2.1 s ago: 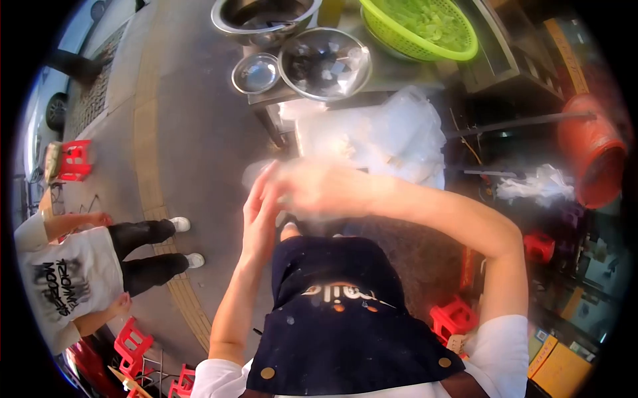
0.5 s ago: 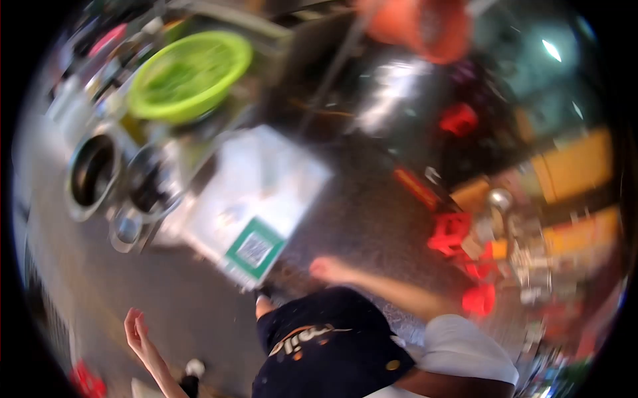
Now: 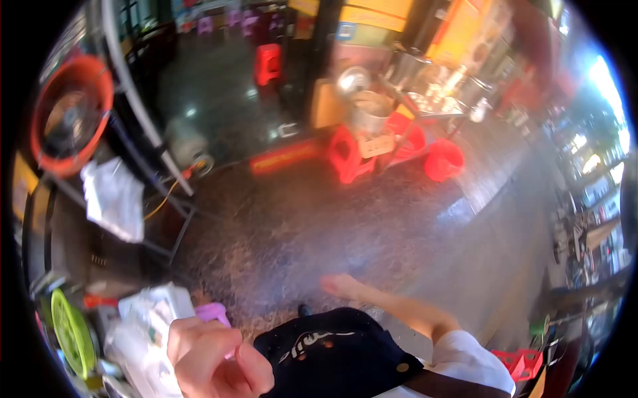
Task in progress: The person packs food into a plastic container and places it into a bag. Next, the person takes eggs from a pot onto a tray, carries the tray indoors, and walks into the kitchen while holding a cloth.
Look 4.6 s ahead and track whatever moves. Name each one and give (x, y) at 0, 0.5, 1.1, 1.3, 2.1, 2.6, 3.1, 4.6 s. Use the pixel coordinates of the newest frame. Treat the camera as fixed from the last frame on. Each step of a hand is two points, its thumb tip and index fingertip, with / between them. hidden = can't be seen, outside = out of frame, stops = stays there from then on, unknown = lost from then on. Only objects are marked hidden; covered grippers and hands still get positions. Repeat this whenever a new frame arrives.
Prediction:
left hand: (226, 344)/(217, 356) (353, 115)/(356, 103) (367, 107)/(363, 104) (358, 98)/(350, 96) (351, 102)/(347, 103) stops
right hand: (323, 291)/(323, 287) (372, 185)/(370, 182) (396, 129)/(395, 131) (390, 109)/(389, 111) (376, 115)/(376, 118) (381, 106)/(382, 108) (376, 109)/(374, 109) (378, 115)/(376, 115)

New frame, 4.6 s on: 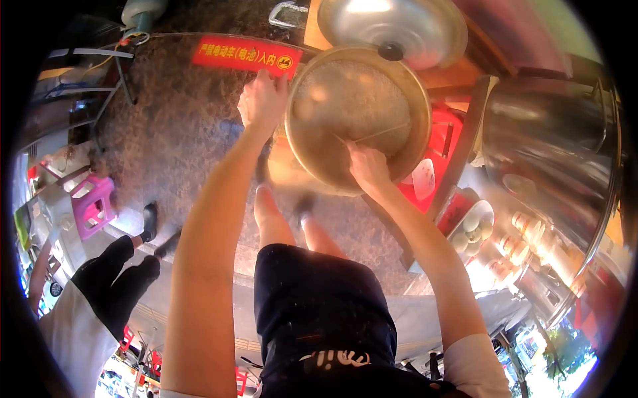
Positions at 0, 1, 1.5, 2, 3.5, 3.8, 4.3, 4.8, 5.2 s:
right hand: (355, 155)/(353, 148) (348, 150)/(346, 146) (344, 158)/(340, 154) (345, 152)/(343, 149) (339, 148)/(338, 144) (338, 152)/(339, 150) (342, 159)/(341, 156) (348, 147)/(346, 145) (348, 145)/(343, 140)

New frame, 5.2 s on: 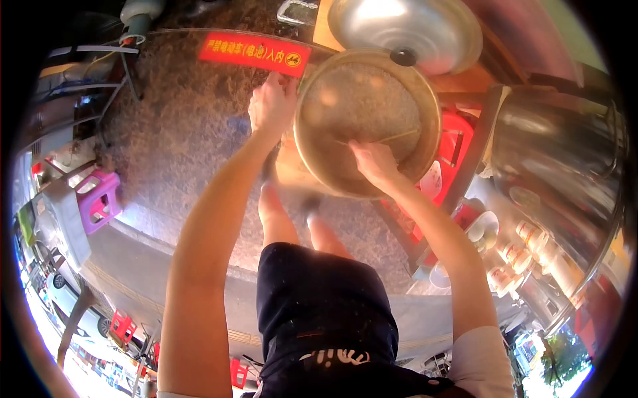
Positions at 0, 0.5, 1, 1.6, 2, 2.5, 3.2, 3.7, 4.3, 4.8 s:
wooden chopstick: (348, 144) (348, 138) (349, 155) (349, 141) (343, 136) (353, 136) (350, 135) (355, 135) (357, 136) (348, 163)
right hand: (358, 150)/(353, 145) (360, 149)/(356, 144) (351, 158)/(349, 154) (357, 149)/(354, 144) (352, 145)/(349, 141) (367, 145)/(362, 139) (361, 138)/(358, 136) (368, 143)/(364, 137) (360, 140)/(357, 135) (350, 167)/(348, 164)

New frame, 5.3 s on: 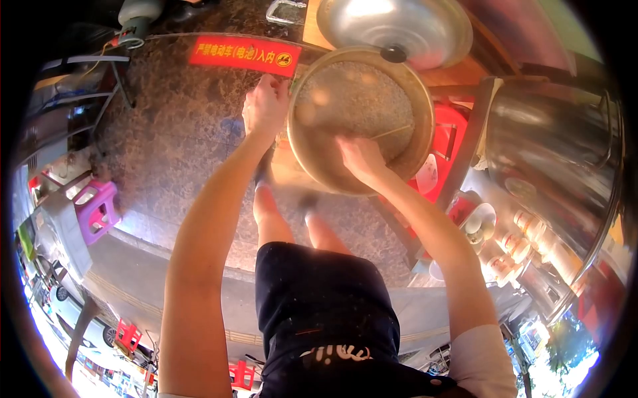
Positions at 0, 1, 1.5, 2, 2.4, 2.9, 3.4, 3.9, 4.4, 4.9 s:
wooden chopstick: (339, 139) (347, 153) (336, 141) (337, 135) (341, 133) (342, 149) (336, 134) (338, 144) (335, 155) (342, 139)
right hand: (345, 151)/(344, 149) (347, 156)/(346, 152) (341, 146)/(343, 145) (344, 141)/(342, 139) (350, 140)/(348, 135) (342, 149)/(343, 147) (340, 143)/(338, 137) (337, 155)/(338, 157) (336, 161)/(336, 162) (347, 149)/(345, 146)

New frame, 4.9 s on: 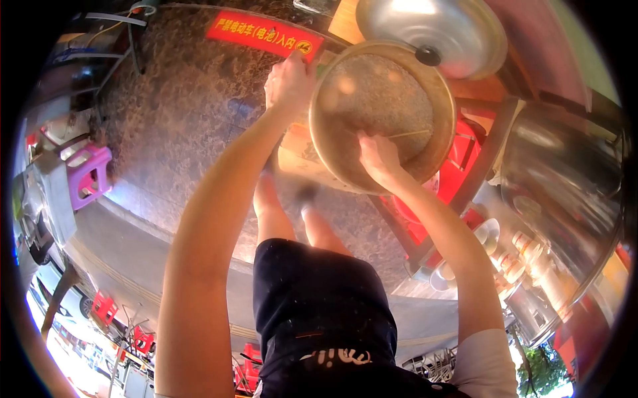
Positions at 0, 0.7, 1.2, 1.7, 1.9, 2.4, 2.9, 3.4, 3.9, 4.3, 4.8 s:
wooden chopstick: (359, 133) (365, 136) (390, 154) (390, 154) (390, 154) (390, 154) hidden hidden hidden hidden hidden
pale egg: hidden hidden hidden hidden hidden (353, 137) (346, 131) (454, 287) (448, 280) stops
left hand: (316, 62)/(303, 66) (317, 61)/(303, 66) (315, 62)/(303, 66) (315, 62)/(304, 66) (315, 62)/(304, 66) (317, 63)/(305, 65) (316, 62)/(304, 63) (315, 63)/(301, 64) (312, 94)/(290, 74) (269, 216)/(264, 210) (304, 221)/(300, 218)
right hand: (365, 144)/(363, 140) (376, 152)/(374, 147) (336, 143)/(342, 131) (330, 136)/(338, 128) (328, 133)/(338, 127) (340, 140)/(351, 131) (344, 133)/(361, 132) (456, 288)/(464, 288) (457, 298)/(458, 300) (452, 303)/(451, 304) (447, 304)/(448, 302)

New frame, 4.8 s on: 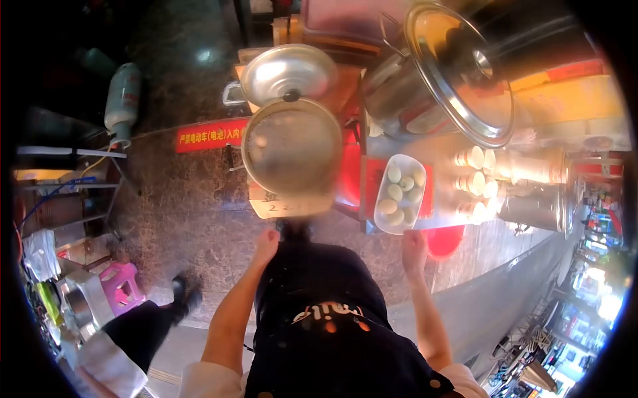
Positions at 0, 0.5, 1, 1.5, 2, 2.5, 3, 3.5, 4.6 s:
pale egg: (396, 217) (396, 217) (396, 217) (396, 217) (399, 218) (399, 218) (394, 218) (394, 217) (178, 249)
translucent plastic tray of eggs: (400, 194) (400, 194) (400, 194) (401, 195) (403, 195) (399, 195) (397, 194) (397, 196) (184, 217)
left hand: (278, 234)/(276, 234) (290, 193)/(283, 186) (331, 173)/(325, 174) (353, 209)/(350, 204) (387, 214)/(381, 199) (388, 225)/(376, 206) (380, 223)/(372, 208) (379, 225)/(373, 208) (176, 261)/(170, 244)
right hand: (407, 235)/(408, 233) (414, 235)/(414, 234) (442, 232)/(442, 232) (423, 222)/(422, 220) (428, 208)/(433, 199) (421, 201)/(425, 176) (409, 199)/(406, 184) (424, 213)/(427, 206) (248, 216)/(249, 213)

